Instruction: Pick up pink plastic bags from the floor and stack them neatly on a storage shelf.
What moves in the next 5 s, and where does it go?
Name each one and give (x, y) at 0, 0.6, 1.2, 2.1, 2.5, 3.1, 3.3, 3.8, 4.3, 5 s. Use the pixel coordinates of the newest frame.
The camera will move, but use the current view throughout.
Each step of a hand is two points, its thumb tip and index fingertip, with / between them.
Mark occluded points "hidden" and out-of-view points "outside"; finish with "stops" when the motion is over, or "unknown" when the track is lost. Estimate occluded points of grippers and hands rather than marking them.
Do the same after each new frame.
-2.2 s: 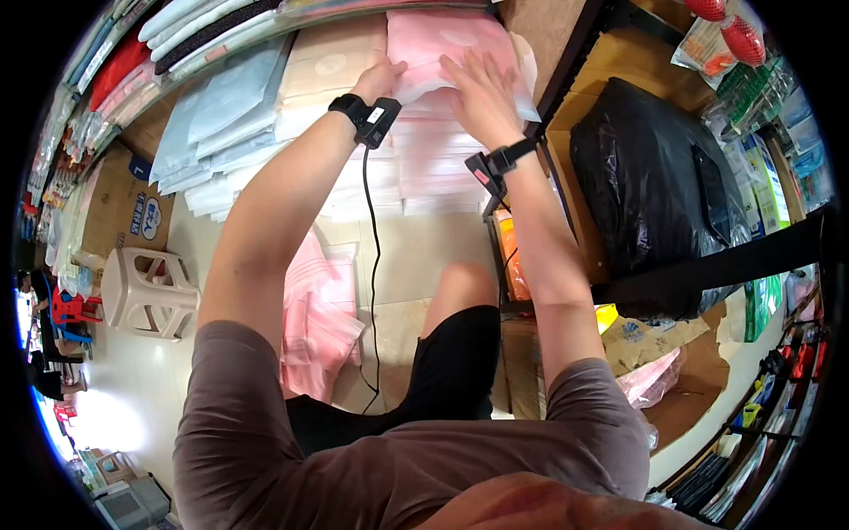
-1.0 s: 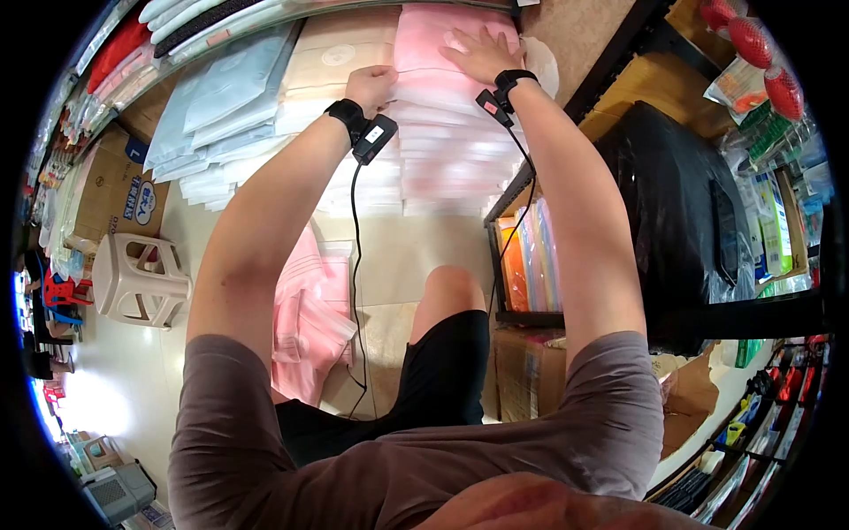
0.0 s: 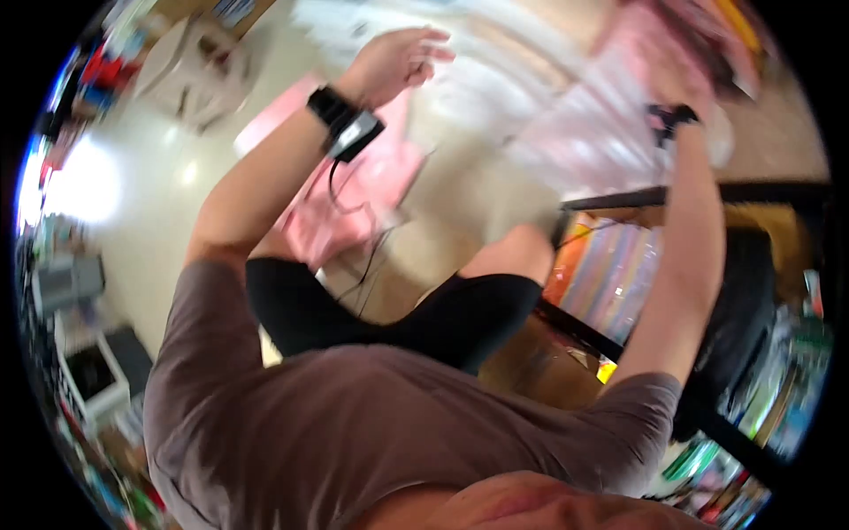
pink towel in plastic bag: (348, 152) (348, 152) (303, 148) (285, 168) (324, 169) (562, 83) (619, 120) (663, 96) (689, 89) (684, 78)
left hand: (426, 29)/(447, 39) (251, 158)/(254, 166) (280, 170)/(283, 185) (250, 164)/(264, 137) (255, 134)/(295, 101) outside (603, 52)/(607, 54) (621, 45)/(620, 51) (656, 38)/(652, 50) (648, 53)/(633, 28)
right hand: (648, 59)/(641, 40) (489, 106)/(480, 108) (433, 122)/(425, 131) (397, 132)/(399, 120) (379, 168)/(378, 146) (639, 111)/(630, 103) (688, 137)/(672, 134) (711, 124)/(723, 128) (676, 115)/(688, 89) (657, 88)/(687, 75)

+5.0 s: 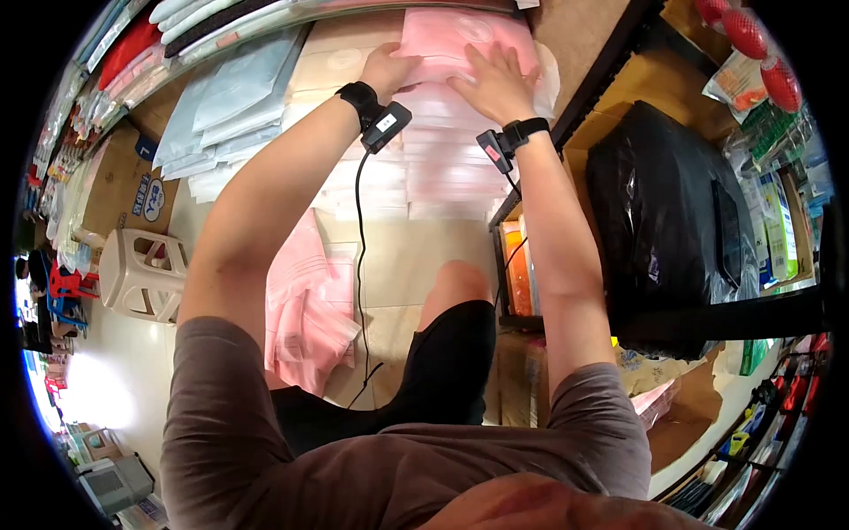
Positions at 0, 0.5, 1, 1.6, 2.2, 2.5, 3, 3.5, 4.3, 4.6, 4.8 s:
pink towel in plastic bag: hidden hidden (274, 317) (274, 317) (268, 327) (265, 321) (218, 332) (231, 266) (288, 113) (300, 117) (315, 109)
left hand: (424, 60)/(407, 49) (387, 63)/(380, 57) (180, 283)/(191, 278) (260, 345)/(264, 356) (263, 355)/(270, 370) (252, 355)/(254, 361) (183, 333)/(187, 329) (198, 328)/(191, 306) (228, 178)/(223, 155) (248, 173)/(252, 152) (209, 166)/(242, 156)
right hand: (452, 82)/(471, 45) (446, 97)/(460, 47) (376, 157)/(366, 170) (317, 259)/(317, 267) (300, 271)/(303, 277) (300, 272)/(304, 278) (287, 290)/(299, 309) (286, 241)/(286, 234) (349, 78)/(352, 71) (318, 130)/(336, 101) (345, 113)/(361, 80)

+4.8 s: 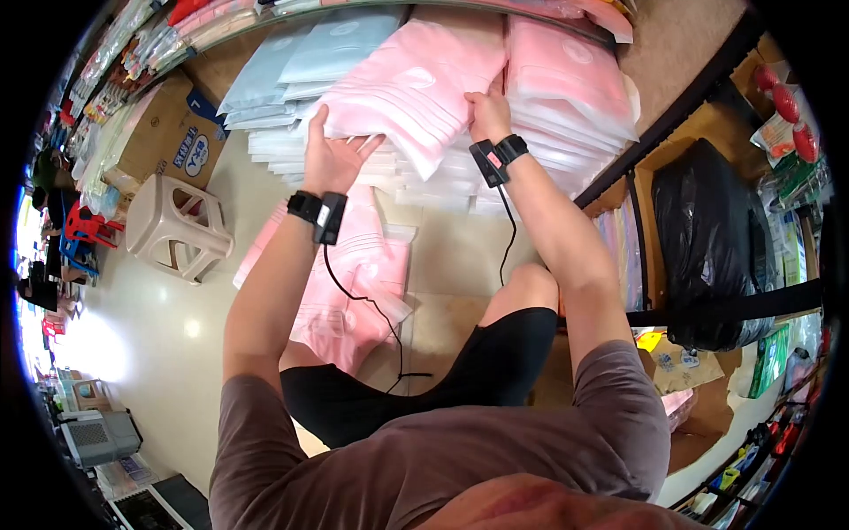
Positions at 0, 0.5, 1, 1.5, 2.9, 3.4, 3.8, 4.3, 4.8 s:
pink towel in plastic bag: (414, 87) (442, 84) (447, 48) (446, 52) (477, 66) stops
pink towel in plastic bag: (353, 225) (353, 225) (353, 225) (353, 225) (353, 225) (348, 228) (351, 226) (342, 248) (330, 282)
left hand: (330, 105)/(359, 107) (397, 116)/(408, 117) (404, 63)/(411, 62) (420, 72)/(405, 88) (331, 154)/(337, 165) (323, 262)/(323, 278) (326, 262)/(329, 271) (313, 258)/(316, 244) (284, 254)/(291, 251)
right hand: (464, 95)/(479, 70) (479, 142)/(480, 132) (478, 168)/(458, 167) (468, 171)/(445, 177) (470, 175)/(453, 182) (435, 197)/(420, 207) (426, 207)/(413, 218) (413, 211)/(410, 218) (384, 272)/(374, 245)

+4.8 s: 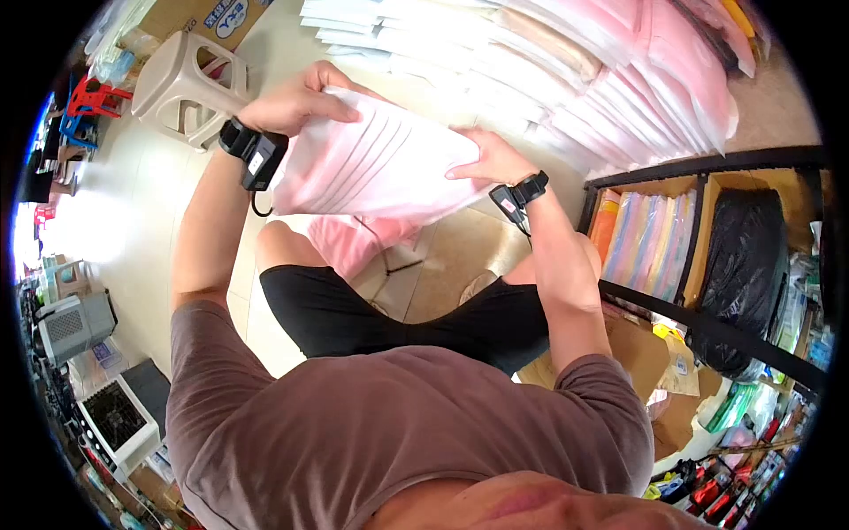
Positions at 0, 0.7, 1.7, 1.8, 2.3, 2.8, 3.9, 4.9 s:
pink towel in plastic bag: (378, 166) (545, 121) outside outside outside outside outside outside
left hand: (359, 116)/(368, 115) (380, 97)/(392, 99) outside outside outside outside (333, 155)/(334, 164) (277, 156)/(284, 154)
right hand: (451, 171)/(445, 138) (594, 119)/(593, 98) (612, 42)/(642, 39) (590, 58)/(622, 20) (605, 9)/outside (610, 8)/outside (526, 110)/(521, 113) (508, 82)/(493, 84)

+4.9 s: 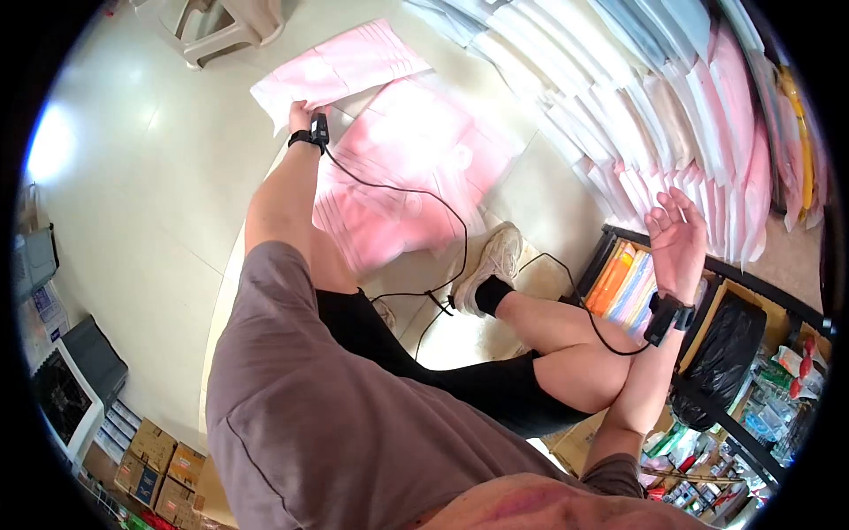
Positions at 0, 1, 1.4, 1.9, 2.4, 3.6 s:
pink towel in plastic bag: (338, 69) (588, 64) (646, 126) (685, 207) (763, 212) (792, 165)
left hand: (302, 99)/(310, 99) (598, 122)/(611, 114) (607, 260)/(620, 216) (563, 94)/(576, 106) (722, 139)/(722, 103) (756, 100)/(752, 106)
right hand: (693, 207)/(673, 190) (623, 161)/(538, 190) (711, 187)/(682, 136) (739, 248)/(728, 211) (775, 227)/(770, 215) (751, 207)/(776, 178)

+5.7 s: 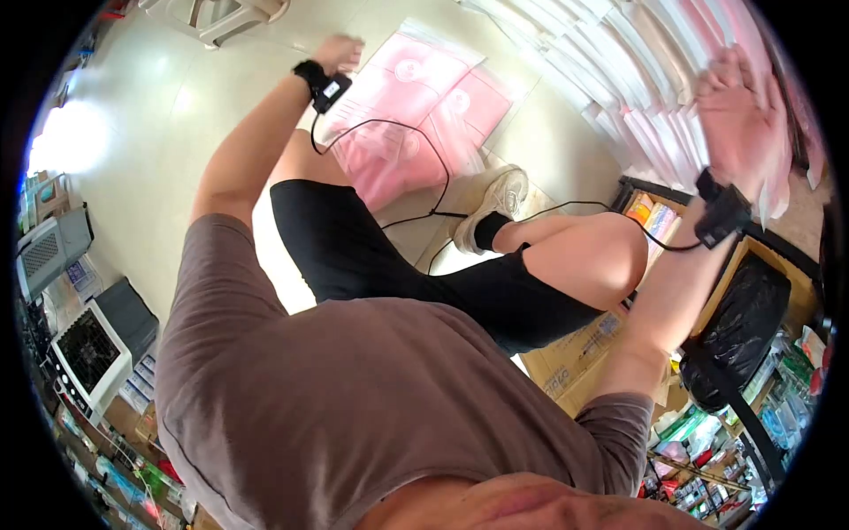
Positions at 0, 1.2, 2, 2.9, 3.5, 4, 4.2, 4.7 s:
pink towel in plastic bag: (398, 86) (408, 89) (328, 73) hidden hidden hidden hidden (816, 342)
left hand: (366, 38)/(363, 46) (369, 104)/(377, 118) (284, 87)/(282, 96) unknown
right hand: (771, 90)/(737, 50) (644, 52)/(624, 44) (674, 213)/(665, 214) unknown

